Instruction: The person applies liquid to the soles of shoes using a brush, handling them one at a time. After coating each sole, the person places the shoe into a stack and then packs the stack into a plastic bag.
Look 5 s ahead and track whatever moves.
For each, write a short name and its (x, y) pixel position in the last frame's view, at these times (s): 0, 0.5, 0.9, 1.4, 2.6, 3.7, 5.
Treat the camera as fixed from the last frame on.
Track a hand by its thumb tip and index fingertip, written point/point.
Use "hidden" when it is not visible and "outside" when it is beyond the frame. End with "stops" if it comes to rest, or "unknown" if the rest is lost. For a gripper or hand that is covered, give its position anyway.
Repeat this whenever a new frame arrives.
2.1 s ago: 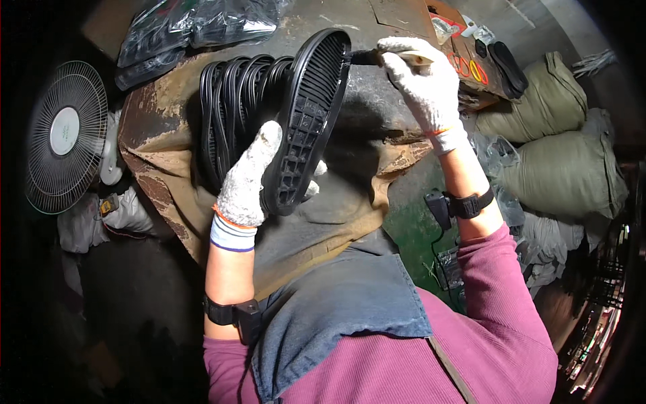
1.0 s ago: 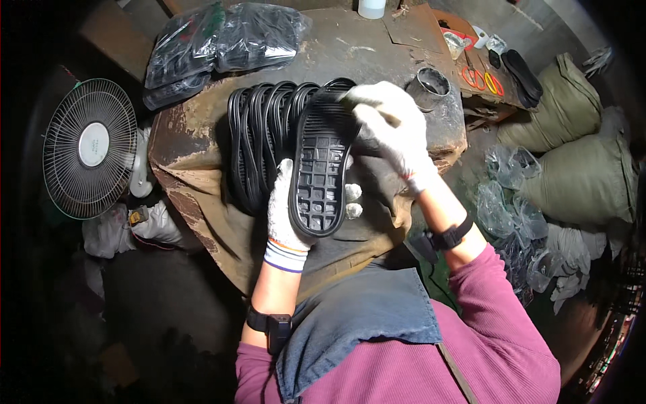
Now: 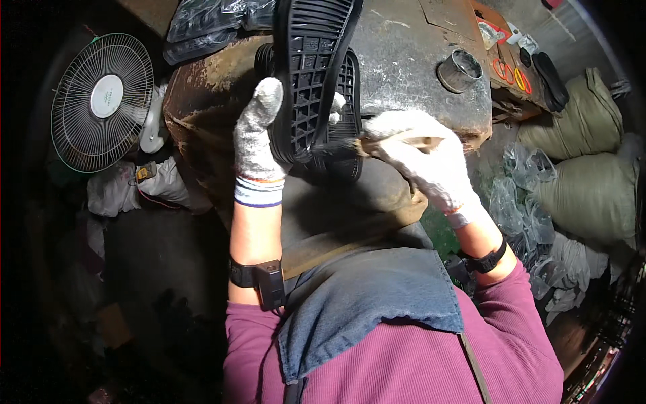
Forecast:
small wooden-handled brush: (365, 146) (394, 61) (373, 35) (485, 55) (490, 71) (423, 36) (434, 64)
black rubber shoe sole: (311, 66) (342, 99) (213, 223) hidden hidden hidden hidden
black rubber shoe sole: (344, 113) (344, 113) (344, 113) (344, 113) (387, 38) (392, 103) (385, 101)
left hand: (255, 82)/(323, 72) (322, 106)/(334, 100) (191, 251)/(235, 227) (231, 366)/(228, 352) (321, 38)/(333, 21) (336, 84)/(395, 101) (345, 94)/(388, 110)
right hand: (381, 150)/(375, 136) (395, 62)/(395, 50) (395, 37)/(387, 24) (494, 49)/(491, 49) (503, 76)/(498, 68) (439, 40)/(432, 27) (442, 60)/(439, 47)

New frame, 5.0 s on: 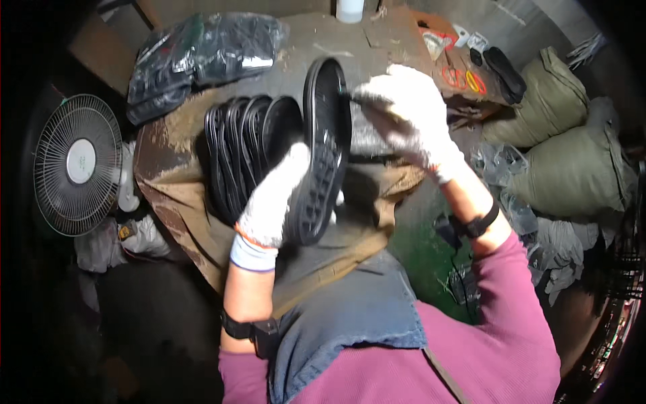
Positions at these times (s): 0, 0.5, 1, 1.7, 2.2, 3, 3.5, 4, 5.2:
small wooden-handled brush: (367, 101) (347, 89) (359, 91) (307, 213) (309, 182) (346, 53) (390, 48) (427, 81) (422, 74)
black rubber shoe sole: (323, 151) (327, 161) (319, 166) (271, 125) (289, 132) (212, 374) hidden hidden hidden
black rubber shoe sole: (279, 151) (279, 151) (279, 151) (279, 151) (279, 151) (279, 151) (279, 151) (290, 175) (320, 128)
left hand: (288, 148)/(332, 155) (280, 157)/(334, 155) (278, 162)/(332, 161) (230, 141)/(291, 119) (278, 153)/(283, 135) (208, 392)/(207, 362) (213, 297)/(205, 292) (273, 208)/(263, 205) (281, 147)/(336, 127)
right hand: (376, 95)/(370, 83) (352, 102)/(347, 85) (361, 108)/(355, 96) (331, 230)/(315, 215) (310, 194)/(303, 177) (372, 64)/(352, 51) (410, 52)/(396, 40) (436, 75)/(432, 72) (421, 86)/(421, 74)

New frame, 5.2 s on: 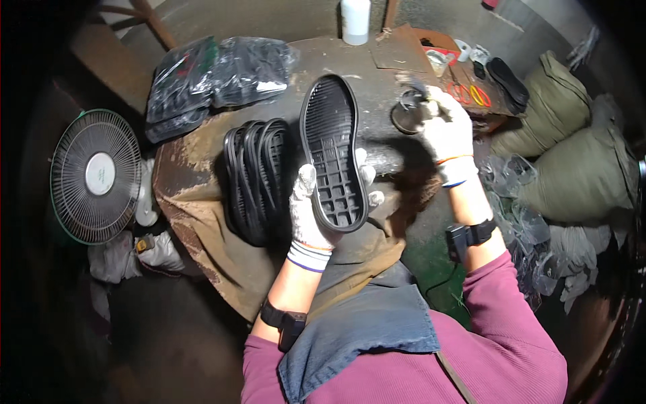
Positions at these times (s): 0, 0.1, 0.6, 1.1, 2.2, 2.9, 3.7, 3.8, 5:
small wooden-handled brush: (426, 94) (400, 99) (345, 160) (361, 208) (369, 121) (330, 168) (323, 230) (320, 227) (335, 98)
black rubber shoe sole: (333, 151) (350, 166) (342, 187) (333, 165) (332, 200) (329, 195) (306, 164) (307, 164) hidden
left hand: (298, 169)/(348, 149) (308, 174)/(357, 165) (305, 189)/(344, 181) (296, 186)/(321, 176) (297, 198)/(340, 189) (296, 197)/(335, 182) (280, 194)/(293, 177) (292, 198)/(292, 180) outside
right hand: (425, 106)/(424, 94) (410, 104)/(402, 94) (357, 154)/(352, 146) (369, 217)/(362, 208) (371, 123)/(369, 114) (343, 176)/(335, 167) (327, 230)/(319, 215) (325, 228)/(317, 212) (365, 92)/(345, 84)

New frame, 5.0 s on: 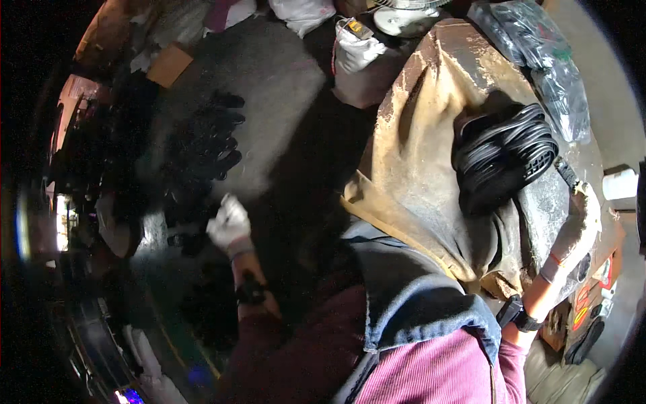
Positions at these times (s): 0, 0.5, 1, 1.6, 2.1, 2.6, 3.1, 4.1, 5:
small wooden-handled brush: (575, 185) (588, 256) (580, 261) (582, 272) (597, 233) (568, 203) (524, 224) (569, 199) (533, 196)
black rubber shoe sole: (515, 176) (515, 176) (506, 170) (549, 153) (562, 191) (543, 204) (552, 185) (530, 203) (530, 191)
left hand: (215, 209)/(217, 197) (513, 178)/(524, 182) (511, 175)/(515, 175) (536, 144)/(545, 145) (549, 159)/(560, 201) (535, 170)/(540, 215) (540, 163)/(545, 187) (523, 171)/(531, 214) (518, 164)/(538, 199)
right hand: (586, 208)/(585, 190) (590, 267)/(593, 259) (578, 259)/(579, 259) (583, 282)/(587, 276) (591, 239)/(597, 232) (574, 214)/(575, 206) (523, 231)/(530, 224) (565, 201)/(571, 194) (529, 209)/(535, 201)

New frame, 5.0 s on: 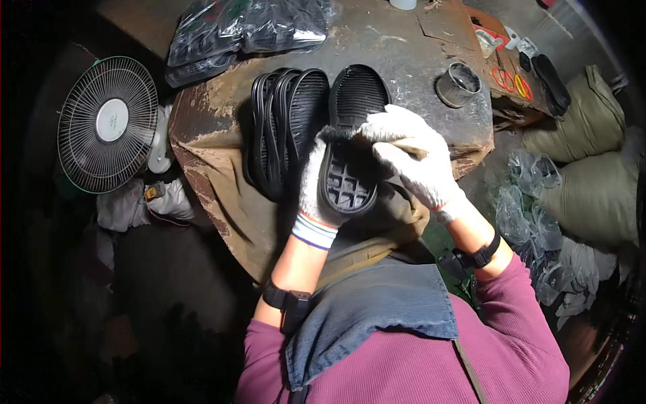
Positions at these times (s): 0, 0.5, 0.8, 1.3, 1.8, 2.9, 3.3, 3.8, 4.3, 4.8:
small wooden-handled brush: (361, 138) (369, 180) (353, 160) (370, 72) (398, 28) (472, 79) (482, 75) (426, 48) (364, 163) (409, 118)
black rubber shoe sole: (353, 143) (305, 102) (334, 117) (322, 168) hidden hidden hidden hidden hidden hidden
black rubber shoe sole: (303, 129) (303, 129) (303, 129) (303, 129) (303, 129) (331, 132) (314, 90) (397, 119) (353, 121) (359, 129)
left hand: (318, 133)/(370, 126) (252, 119)/(320, 103) (326, 134)/(329, 119) (283, 174)/(330, 177) outside/(254, 390) (278, 152)/(262, 132) (269, 125)/(320, 98) (332, 117)/(389, 117) (309, 122)/(357, 114) (310, 126)/(352, 129)
right hand: (376, 152)/(370, 138) (382, 201)/(372, 181) (352, 172)/(348, 157) (378, 72)/(376, 61) (425, 36)/(406, 21) (470, 78)/(471, 78) (491, 76)/(487, 69) (443, 53)/(433, 39) (377, 152)/(371, 139) (419, 118)/(413, 107)

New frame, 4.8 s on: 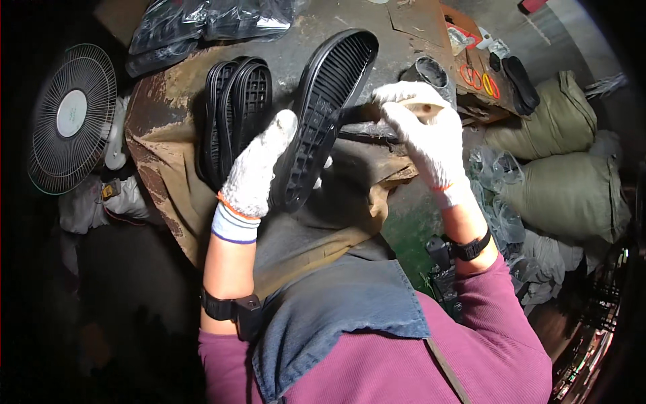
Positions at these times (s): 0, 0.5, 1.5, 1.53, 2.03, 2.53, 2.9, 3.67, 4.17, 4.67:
small wooden-handled brush: (376, 111) (390, 68) (330, 93) (323, 100) (322, 190) (336, 132) (363, 60) (305, 107) (290, 206) (323, 148)
black rubber shoe sole: (322, 119) (329, 136) (314, 145) (312, 144) (260, 107) (283, 123) (304, 142) (295, 148) (235, 134) (216, 132)
left hand: (269, 116)/(313, 121) (296, 142)/(339, 144) (274, 140)/(334, 130) (273, 140)/(331, 128) (224, 108)/(295, 98) (281, 142)/(291, 118) (271, 129)/(312, 133) (251, 141)/(308, 129) (203, 133)/(281, 104) (284, 151)/(282, 140)
right hand: (387, 111)/(381, 99) (389, 74)/(385, 64) (334, 102)/(328, 89) (330, 110)/(324, 97) (339, 197)/(333, 186) (337, 133)/(335, 119) (374, 56)/(373, 51) (318, 122)/(310, 108) (321, 216)/(309, 202) (328, 153)/(323, 133)

